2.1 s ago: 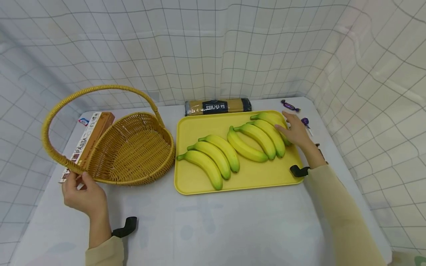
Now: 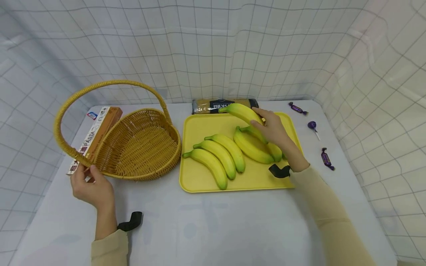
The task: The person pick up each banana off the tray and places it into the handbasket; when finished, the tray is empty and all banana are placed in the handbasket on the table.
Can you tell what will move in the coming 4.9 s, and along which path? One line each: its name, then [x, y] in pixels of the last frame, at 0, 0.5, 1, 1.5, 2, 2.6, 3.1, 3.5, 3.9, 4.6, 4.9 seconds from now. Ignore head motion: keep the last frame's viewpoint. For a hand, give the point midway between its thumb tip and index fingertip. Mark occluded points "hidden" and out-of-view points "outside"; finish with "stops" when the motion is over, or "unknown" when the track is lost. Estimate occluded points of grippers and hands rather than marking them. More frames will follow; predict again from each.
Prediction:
yellow banana: [247, 114] [202, 117] [162, 124] [138, 134] [138, 150] [141, 155] stops
right hand: [244, 114] [202, 117] [162, 123] [138, 134] [134, 148] [136, 151] [137, 150] [135, 148] [151, 144] [216, 129] [241, 125]

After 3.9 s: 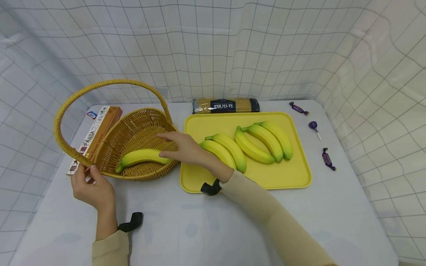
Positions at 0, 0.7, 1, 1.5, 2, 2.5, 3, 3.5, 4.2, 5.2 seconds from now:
yellow banana: [278, 133] [278, 133] [278, 133] [278, 133] [278, 133] [278, 133] [278, 133] [278, 131] [278, 131] [273, 124]
right hand: [152, 145] [217, 129] [242, 125] [272, 123] [276, 125] [273, 128] [272, 129] [273, 130] [273, 131] [270, 124]

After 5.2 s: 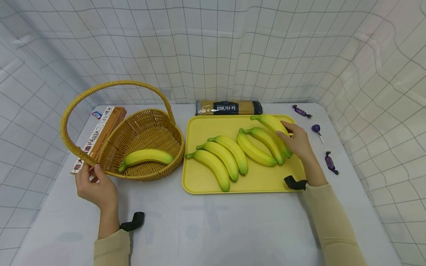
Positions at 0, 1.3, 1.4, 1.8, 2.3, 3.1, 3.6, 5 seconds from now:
yellow banana: [276, 126] [204, 124] [195, 125] [166, 126] [148, 129] [148, 136] [149, 142] [151, 144]
right hand: [273, 126] [200, 123] [193, 125] [166, 127] [147, 130] [144, 135] stops

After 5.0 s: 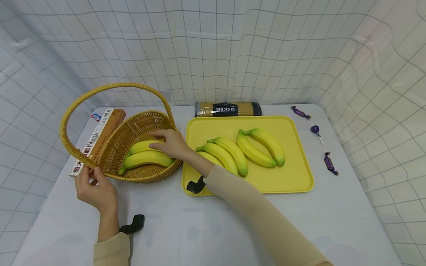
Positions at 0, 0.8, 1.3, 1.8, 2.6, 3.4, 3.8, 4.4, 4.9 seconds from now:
right hand: [143, 139] [195, 138] [238, 131] [265, 127] [266, 132] [263, 136] stops

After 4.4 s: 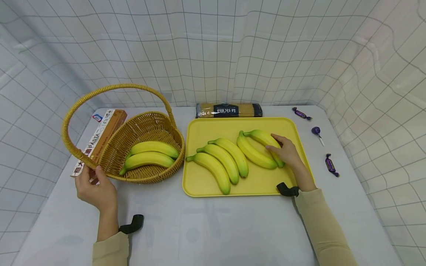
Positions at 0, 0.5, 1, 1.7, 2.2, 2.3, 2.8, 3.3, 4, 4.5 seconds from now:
yellow banana: [269, 140] [270, 138] [270, 136] [257, 129] [225, 121] [217, 121] [172, 123] [150, 126] [145, 129] [148, 132]
right hand: [263, 140] [264, 140] [264, 137] [253, 130] [222, 123] [214, 122] [172, 124] [150, 126] [144, 129] [145, 131]

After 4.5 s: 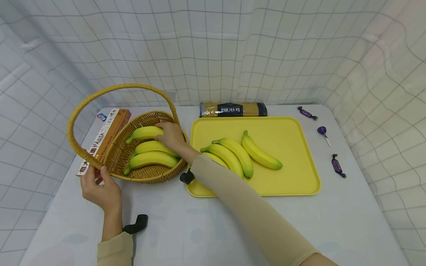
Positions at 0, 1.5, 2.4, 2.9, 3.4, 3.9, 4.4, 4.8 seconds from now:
right hand: [149, 130] [147, 128] [191, 133] [235, 134] [262, 137] [264, 142] [259, 147] [256, 150]

